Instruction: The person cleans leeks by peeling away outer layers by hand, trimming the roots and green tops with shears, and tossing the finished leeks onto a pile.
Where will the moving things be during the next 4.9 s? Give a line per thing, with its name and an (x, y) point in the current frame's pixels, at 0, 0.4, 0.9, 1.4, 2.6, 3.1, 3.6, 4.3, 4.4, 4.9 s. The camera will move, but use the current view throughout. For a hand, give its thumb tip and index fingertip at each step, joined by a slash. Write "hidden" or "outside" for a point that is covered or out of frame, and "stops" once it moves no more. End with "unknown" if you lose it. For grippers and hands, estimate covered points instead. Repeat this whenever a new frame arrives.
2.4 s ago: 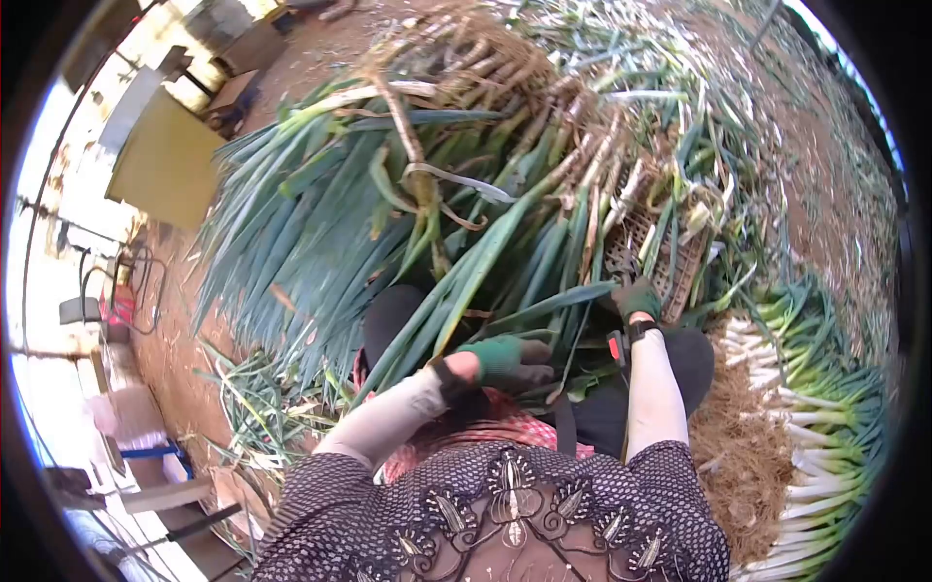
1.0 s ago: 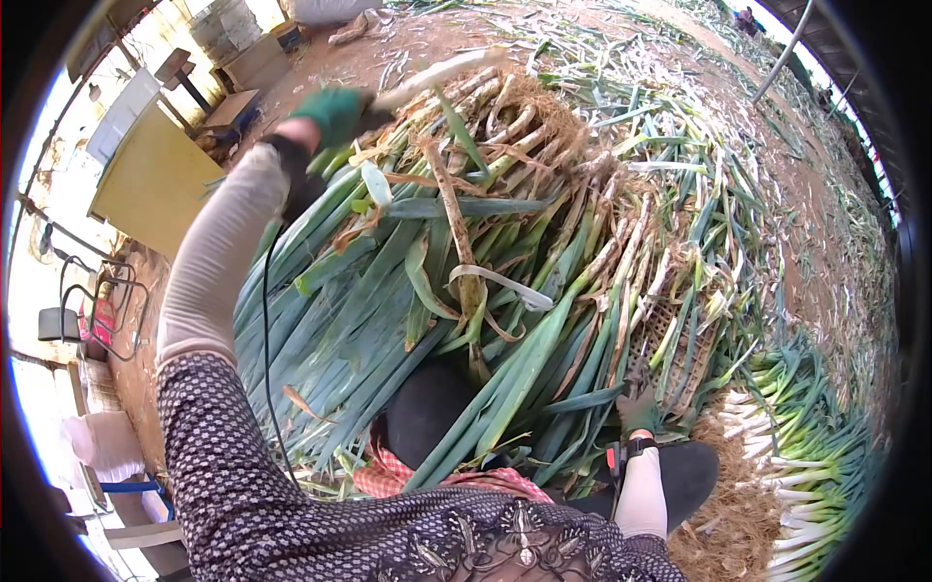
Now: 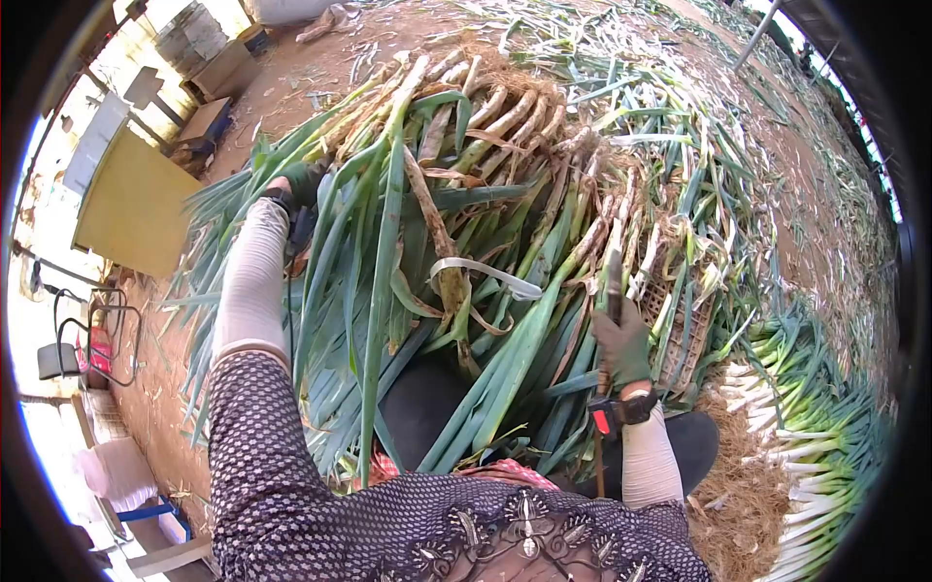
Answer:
metal air nozzle tool with hose: (613, 288) (628, 347) (628, 347) (631, 376) (634, 394) (623, 470) (639, 472) (663, 347) (668, 338) (645, 416)
large bundle of unpeeled leeks: (357, 226) (347, 216) (422, 255) (418, 303) (457, 306) stops
slender leek: hidden hidden hidden hidden (666, 332) (664, 405) (653, 403) (660, 410) (664, 408) (695, 430)
left hand: (328, 167)/(321, 160) (356, 199)/(365, 188) (538, 338)/(507, 295) (564, 379)/(544, 324) (608, 379)/(598, 346) (619, 430)/(611, 418) (615, 430)/(604, 419) (619, 440)/(607, 426) (622, 441)/(609, 426) (625, 419)/(633, 386)
right hand: (598, 311)/(603, 309) (570, 298)/(552, 286) (583, 362)/(567, 354) (615, 404)/(640, 383) (621, 418)/(644, 405) (625, 464)/(635, 455) (626, 505)/(632, 490) (654, 370)/(656, 370) (659, 362)/(661, 361) (638, 439)/(645, 429)

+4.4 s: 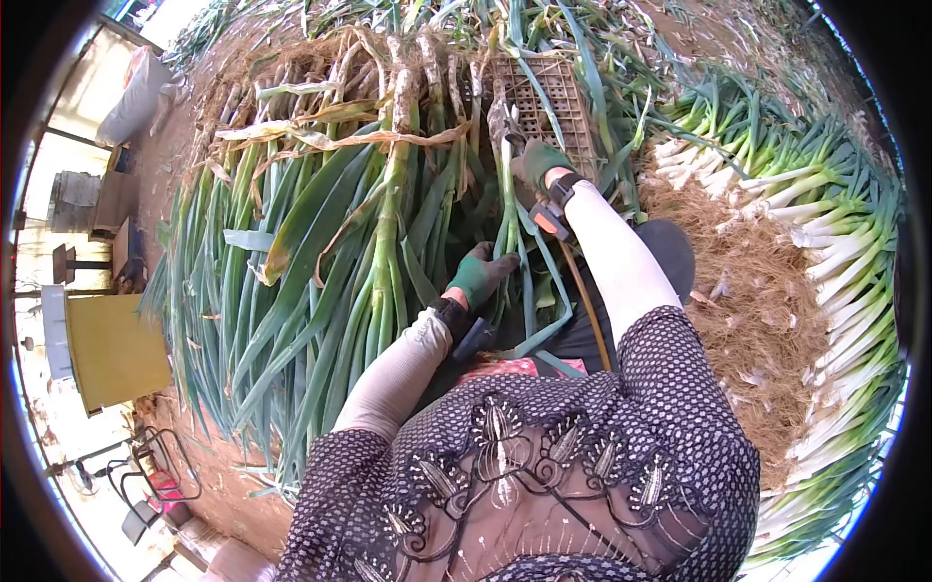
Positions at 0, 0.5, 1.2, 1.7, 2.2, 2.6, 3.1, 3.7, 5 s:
metal air nozzle tool with hose: (515, 143) (536, 223) (544, 240) (546, 249) (532, 257) (531, 245) (522, 162) (526, 204) (534, 242)
slender leek: (508, 196) (533, 193) (533, 193) (533, 193) hidden hidden hidden hidden hidden
slender leek: hidden (464, 162) (470, 155) (532, 195) (514, 174) (510, 172) (509, 183) (512, 167) (529, 158)
long leafy leek: hidden hidden hidden hidden (427, 197) (427, 197) (427, 197) (427, 197) (490, 216)
left hand: (518, 258)/(506, 253) (492, 233)/(476, 198) (458, 180)/(449, 173) (508, 220)/(493, 225) (490, 204)/(477, 212) (490, 207)/(479, 216) (494, 214)/(484, 222) (500, 202)/(498, 210) (475, 217)/(449, 208)
right hand: (515, 167)/(527, 167) (541, 249)/(551, 238) (543, 278)/(558, 264) (541, 283)/(549, 280) (535, 291)/(546, 276) (534, 286)/(549, 273) (526, 196)/(541, 194) (527, 233)/(541, 216) (533, 281)/(545, 266)

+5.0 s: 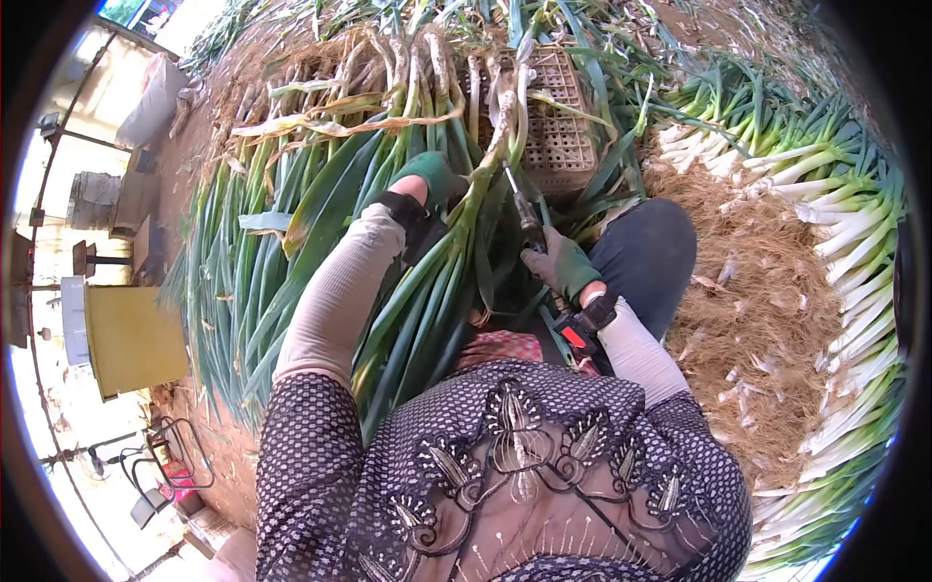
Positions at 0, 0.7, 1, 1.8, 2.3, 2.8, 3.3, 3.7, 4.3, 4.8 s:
metal air nozzle tool with hose: (527, 218) (538, 229) (532, 195) (524, 133) (527, 152) (537, 199) (530, 202) (513, 219) (503, 146) (494, 147)
long leafy leek: (478, 189) (504, 168) (496, 167) (498, 160) (498, 157) (496, 164) (496, 164) (496, 164) hidden hidden
slender leek: hidden hidden hidden hidden (412, 125) (415, 130) (474, 149) (470, 155) (473, 155) (484, 167)
left hand: (469, 195)/(446, 189) (496, 199)/(471, 171) (478, 190)/(471, 198) (476, 192)/(474, 205) (490, 213)/(476, 208) (423, 159)/(401, 149) (469, 191)/(462, 192) (475, 193)/(466, 201) (473, 199)/(467, 204) (487, 206)/(477, 208)
right hand: (527, 256)/(541, 244) (543, 270)/(555, 254) (530, 238)/(545, 236) (524, 151)/(536, 157) (532, 175)/(543, 185) (538, 232)/(555, 222) (529, 243)/(539, 240) (517, 250)/(529, 241) (506, 170)/(519, 176) (507, 179)/(521, 168)

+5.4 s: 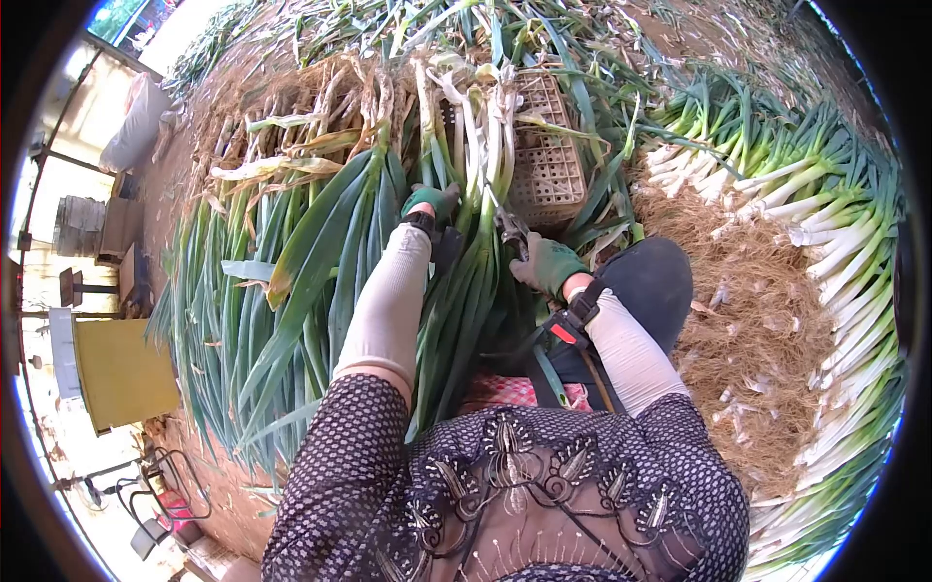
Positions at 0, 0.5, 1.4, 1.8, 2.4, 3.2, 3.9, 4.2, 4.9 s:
metal air nozzle tool with hose: (511, 230) (527, 220) (512, 153) (504, 154) (494, 131) (512, 237) (511, 257) (514, 216) (512, 238)
long leafy leek: (433, 145) (455, 159) (487, 179) (485, 180) (487, 176) (460, 172) hidden hidden hidden
thick leek with broad leaves: (380, 151) (380, 151) (380, 151) (380, 151) (380, 151) (375, 167) (463, 174) (470, 181) (456, 179)
left hand: (449, 186)/(413, 191) (459, 204)/(442, 209) (492, 236)/(479, 222) (492, 237)/(478, 220) (490, 238)/(474, 231) (384, 201)/(355, 179) (460, 234)/(445, 222) (471, 236)/(453, 224) (448, 210)/(445, 214)
right hand: (516, 264)/(534, 248) (526, 257)/(540, 246) (515, 182)/(528, 191) (509, 184)/(523, 181) (499, 154)/(510, 152) (512, 267)/(538, 254) (512, 290)/(522, 281) (514, 244)/(530, 253) (511, 262)/(529, 255)

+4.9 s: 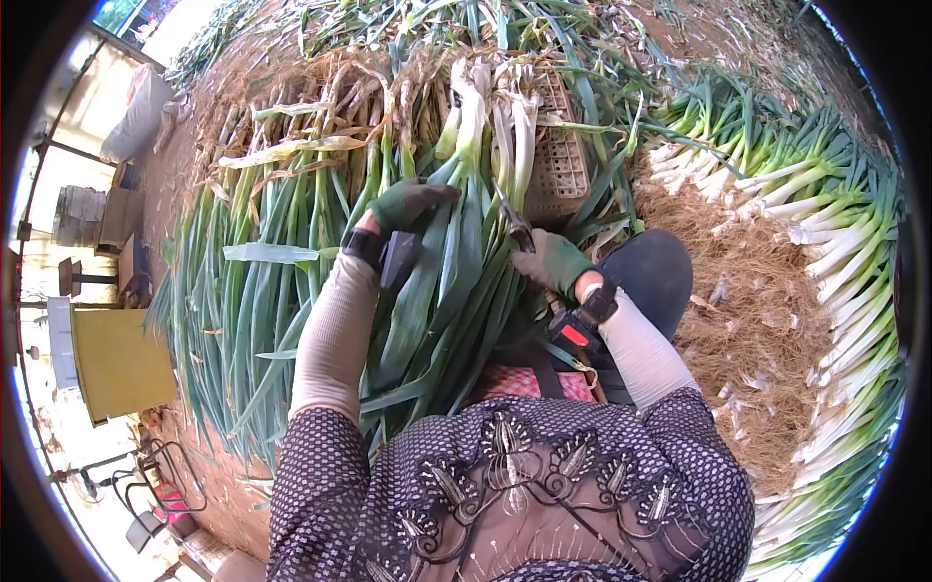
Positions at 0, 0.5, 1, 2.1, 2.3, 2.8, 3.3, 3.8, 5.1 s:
metal air nozzle tool with hose: (517, 228) (495, 147) (515, 207) (498, 142) (499, 166) (534, 230) (515, 237) (499, 175) (510, 211)
thick leek with broad leaves: (466, 164) (469, 183) (458, 176) (471, 178) (468, 177) (473, 190) stops
slender leek: hidden hidden hidden (406, 156) (406, 156) (416, 159) (454, 148) (458, 168) (463, 170)
left hand: (454, 198)/(451, 203) (453, 255)/(474, 245) (438, 221)/(453, 217) (467, 224)/(485, 230) (472, 231)/(462, 234) (428, 202)/(408, 193) (450, 175)/(439, 185) (431, 187)/(434, 211) (434, 204)/(422, 205)
right hand: (516, 252)/(533, 246) (497, 172)/(513, 182) (516, 237)/(529, 242) (498, 171)/(517, 181) (506, 192)/(525, 196) (534, 260)/(552, 251) (517, 282)/(527, 271) (502, 201)/(516, 212) (513, 237)/(532, 225)

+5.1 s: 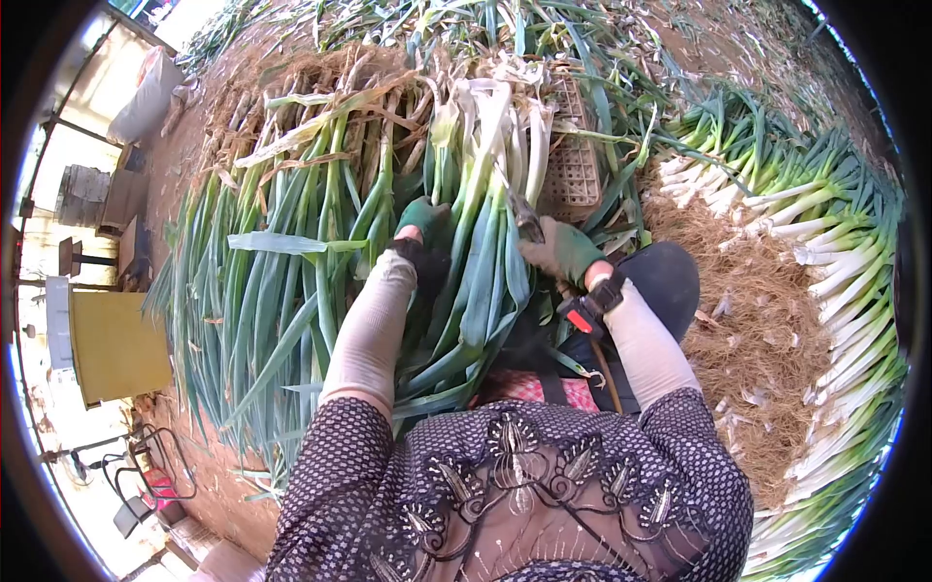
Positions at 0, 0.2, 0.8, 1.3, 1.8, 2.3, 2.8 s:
metal air nozzle tool with hose: (524, 215) (543, 224) (523, 218) (503, 144) (505, 179) (525, 230) (527, 227)
slender leek: (438, 160) (445, 158) (479, 175) (482, 182) (483, 213) (467, 184) (467, 184)
left hand: (447, 203)/(434, 204) (451, 187)/(438, 185) (481, 223)/(475, 209) (486, 216)/(472, 219) (482, 271)/(474, 248) (401, 206)/(379, 195) (407, 190)/(405, 201)
right hand: (526, 243)/(545, 231) (537, 260)/(547, 255) (523, 251)/(534, 249) (503, 174)/(520, 181) (512, 207)/(527, 202) (526, 262)/(544, 249) (521, 265)/(527, 260)

